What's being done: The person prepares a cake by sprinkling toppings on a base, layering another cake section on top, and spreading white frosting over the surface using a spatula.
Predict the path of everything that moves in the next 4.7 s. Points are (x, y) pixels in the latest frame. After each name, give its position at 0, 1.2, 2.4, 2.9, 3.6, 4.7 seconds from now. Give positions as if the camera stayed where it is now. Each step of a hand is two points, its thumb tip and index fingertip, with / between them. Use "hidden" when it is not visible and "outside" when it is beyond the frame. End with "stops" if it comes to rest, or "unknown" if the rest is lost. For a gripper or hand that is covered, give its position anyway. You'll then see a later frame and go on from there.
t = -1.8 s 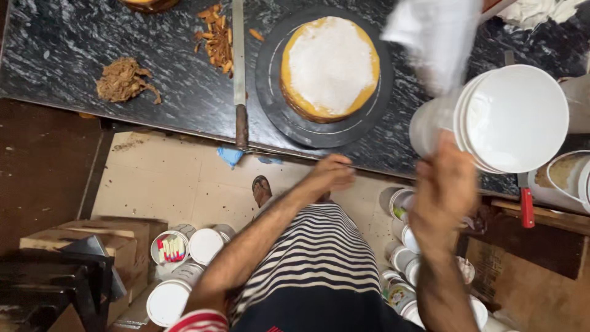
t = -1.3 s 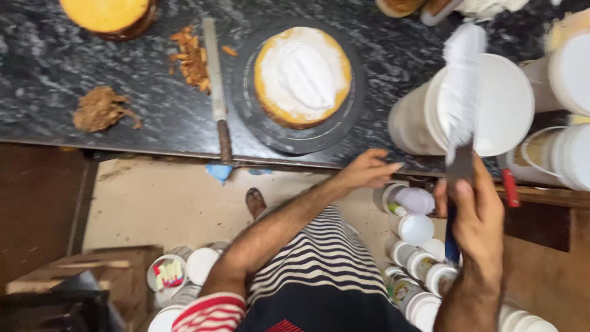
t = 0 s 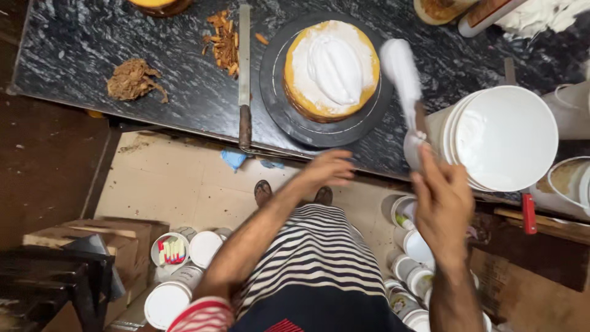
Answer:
frosting spatula with blue handle: (419, 124) (353, 118) (323, 117) (349, 120) (327, 119) (366, 99)
round dark cake turntable: (325, 80) (295, 81) (303, 78) (304, 80) (303, 76) (303, 85)
round layer cake with white frosting: (331, 70) (299, 73) (311, 69) (308, 70) (304, 66) (309, 76)
left hand: (345, 165)/(347, 155) (306, 159)/(303, 146) (310, 165)/(306, 144) (305, 159)/(297, 150) (302, 160)/(291, 139) (244, 100)/(252, 104)
right hand: (410, 177)/(419, 149) (361, 150)/(350, 126) (341, 152)/(333, 127) (354, 149)/(342, 125) (343, 156)/(339, 128) (373, 135)/(369, 111)

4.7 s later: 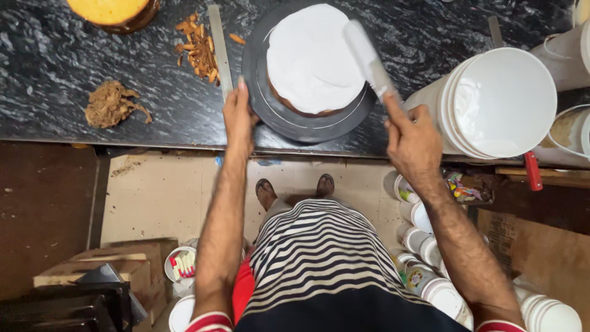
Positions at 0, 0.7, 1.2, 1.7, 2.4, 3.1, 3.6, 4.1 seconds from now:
frosting spatula with blue handle: (380, 83) (352, 96) (320, 106) (352, 83) (327, 113) (489, 173) (453, 185) (452, 229)
white frosting bucket: (484, 106) (484, 106) (484, 106) (484, 106) (484, 106) (494, 121) (501, 115) (495, 116)
round dark cake turntable: (310, 71) (313, 63) (321, 63) (311, 49) (324, 62) (340, 75) stops
round layer cake with white frosting: (316, 60) (320, 53) (324, 51) (317, 38) (328, 52) (332, 68) stops
left hand: (245, 88)/(253, 91) (303, 141)/(309, 128) (264, 104)/(272, 100) (323, 154)/(322, 145) (313, 152)/(307, 123) (477, 112)/(450, 94) (466, 129)/(431, 113) (462, 126)/(425, 117)
right hand: (388, 124)/(384, 97) (367, 138)/(361, 110) (343, 142)/(337, 113) (371, 128)/(366, 99) (352, 146)/(351, 115) (492, 216)/(500, 190) (451, 192)/(454, 172) (464, 273)/(462, 241)

